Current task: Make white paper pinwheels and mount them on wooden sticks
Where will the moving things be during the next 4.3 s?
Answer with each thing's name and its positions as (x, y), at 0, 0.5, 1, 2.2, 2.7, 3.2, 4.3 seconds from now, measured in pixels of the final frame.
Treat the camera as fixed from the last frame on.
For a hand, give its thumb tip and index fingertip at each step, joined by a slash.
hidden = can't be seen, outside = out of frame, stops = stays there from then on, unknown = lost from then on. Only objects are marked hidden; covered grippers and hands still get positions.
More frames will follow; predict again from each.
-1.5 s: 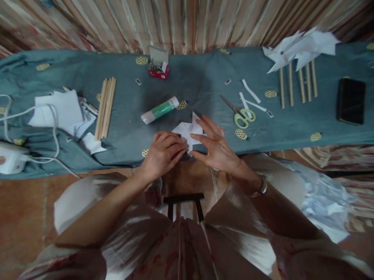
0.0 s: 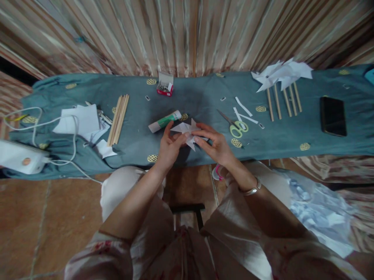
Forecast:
white paper pinwheel: (188, 133) (190, 131) (192, 129) (192, 130) (180, 114) (187, 107) (122, 83)
left hand: (188, 132)/(175, 120) (190, 134)/(181, 120) (194, 132)/(184, 122) (196, 132)/(186, 123) (181, 116)/(173, 113) (187, 108)/(183, 109) (123, 81)/(120, 83)
right hand: (194, 139)/(190, 135) (199, 129)/(193, 127) (197, 130)/(198, 123) (192, 133)/(197, 124) (183, 130)/(186, 125) (180, 126)/(181, 122) (177, 110)/(175, 112)

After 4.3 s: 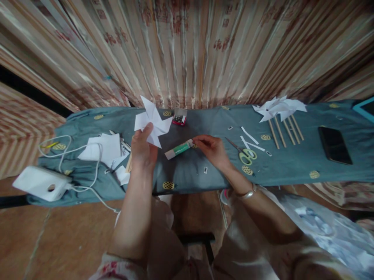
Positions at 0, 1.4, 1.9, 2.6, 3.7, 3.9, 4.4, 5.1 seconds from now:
white paper pinwheel: (153, 122) (170, 125) (190, 133) (202, 142) (197, 141) (197, 140) (206, 141) (207, 143)
metal thumbtack: hidden hidden hidden hidden hidden (219, 150) (211, 149) (209, 149)
left hand: (154, 122)/(150, 122) (172, 125)/(165, 123) (191, 134)/(184, 126) (203, 142)/(197, 137) (202, 145)/(199, 143) (201, 145)/(198, 142) (207, 148)/(205, 148) (211, 149)/(205, 154)
right hand: (194, 141)/(191, 141) (199, 138)/(197, 140) (209, 161)/(205, 162) (211, 161)/(209, 162) (215, 158)/(213, 159) (220, 152)/(220, 153) (213, 152)/(212, 152) (211, 151)/(211, 150)

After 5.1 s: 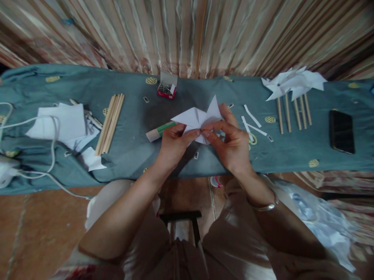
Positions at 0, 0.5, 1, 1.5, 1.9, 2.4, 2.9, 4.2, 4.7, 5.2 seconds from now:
right hand: (203, 133)/(203, 131) (204, 133)/(203, 131) (203, 133)/(203, 131) (202, 132)/(203, 131) (201, 133)/(212, 115) (204, 132)/(211, 113) (202, 132)/(209, 117) (203, 133)/(208, 121) (201, 133)/(205, 122) (199, 133)/(202, 125)

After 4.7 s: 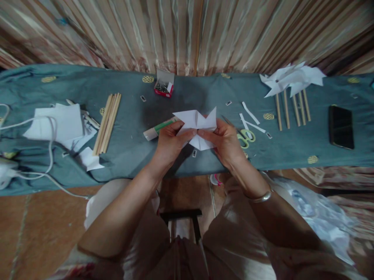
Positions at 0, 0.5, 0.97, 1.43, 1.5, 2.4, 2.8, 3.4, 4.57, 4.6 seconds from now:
white paper pinwheel: (197, 127) (196, 126) (193, 125) (197, 125) (197, 125) (196, 124) (200, 124) (215, 120) (190, 169) (190, 168)
wooden stick: hidden hidden hidden hidden hidden (108, 106) (108, 104) (143, 128) (189, 173) (190, 172)
metal thumbtack: (198, 131) (196, 130) (194, 127) (198, 126) (198, 127) (197, 126) (202, 124) (217, 121) hidden hidden
left hand: (199, 132)/(194, 130) (198, 131)/(193, 129) (193, 122)/(189, 122) (153, 99)/(153, 102) (146, 98)/(145, 99) (115, 120)/(117, 118) (114, 120)/(113, 116) (144, 134)/(146, 131) (191, 179)/(190, 187) (191, 178)/(190, 187)
right hand: (197, 131)/(202, 120) (195, 131)/(199, 123) (195, 128)/(198, 121) (199, 126)/(201, 120) (199, 127)/(201, 120) (199, 126)/(200, 119) (202, 126)/(204, 118) (218, 124)/(219, 117) (200, 169)/(196, 154) (200, 168)/(197, 153)

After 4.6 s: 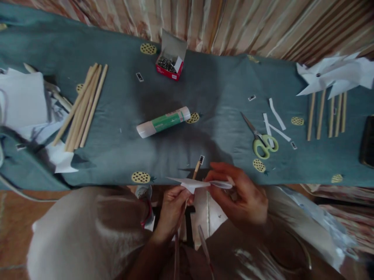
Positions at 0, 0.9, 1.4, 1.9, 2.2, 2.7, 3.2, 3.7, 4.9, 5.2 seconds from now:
white paper pinwheel: (197, 184) (196, 179) (195, 176) (197, 177) (196, 165) (194, 160) (194, 158) (200, 165) (206, 167) (206, 166)
wooden stick: (192, 180) (194, 189) (194, 189) (195, 190) (190, 194) (189, 206) (193, 206) (192, 212) (192, 208) (192, 207)
metal thumbtack: hidden hidden hidden hidden (198, 167) (196, 160) (195, 160) (201, 165) (208, 168) (207, 168)
left hand: (193, 190)/(191, 198) (191, 190)/(190, 203) (191, 191)/(190, 203) (191, 191)/(192, 201) (193, 188)/(194, 199) (197, 192)/(195, 191) (200, 197)/(196, 189) (204, 204)/(198, 195) (200, 200)/(197, 196) (200, 199)/(197, 196)
right hand: (209, 184)/(209, 166) (211, 178)/(207, 157) (209, 178)/(207, 155) (206, 175)/(207, 156) (200, 168)/(203, 154) (195, 161)/(203, 156) (192, 163)/(201, 151) (202, 172)/(202, 158) (209, 174)/(208, 163) (209, 176)/(208, 163)

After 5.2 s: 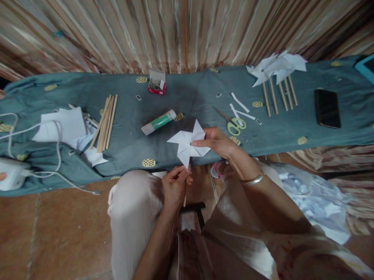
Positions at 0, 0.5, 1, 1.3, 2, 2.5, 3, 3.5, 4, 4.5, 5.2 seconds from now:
white paper pinwheel: (189, 143) (189, 145) (191, 146) (192, 147) (191, 148) (191, 147) (190, 147) (190, 147) (192, 144) (191, 122) (202, 91)
wooden stick: (187, 176) (188, 176) (190, 178) (191, 178) (196, 180) (197, 179) (197, 180) (197, 180) (195, 179) (197, 164) (199, 134)
metal thumbtack: (191, 144) (190, 145) (190, 145) hidden hidden hidden hidden hidden (193, 144) (191, 122) (202, 91)
left hand: (191, 168)/(191, 169) (193, 168)/(190, 169) (195, 169)/(192, 170) (196, 170)/(194, 171) (198, 169)/(196, 174) (200, 169)/(197, 175) (200, 169)/(197, 175) (199, 171)/(198, 173) (199, 170)/(195, 173) (202, 156)/(197, 156) (206, 121)/(200, 124)
right hand: (191, 146)/(192, 143) (189, 143)/(191, 140) (188, 147)/(191, 145) (193, 148)/(194, 144) (192, 148)/(194, 144) (191, 148)/(193, 145) (191, 148)/(193, 146) (191, 147)/(194, 145) (197, 129)/(196, 134) (219, 112)/(202, 121) (200, 110)/(202, 105)

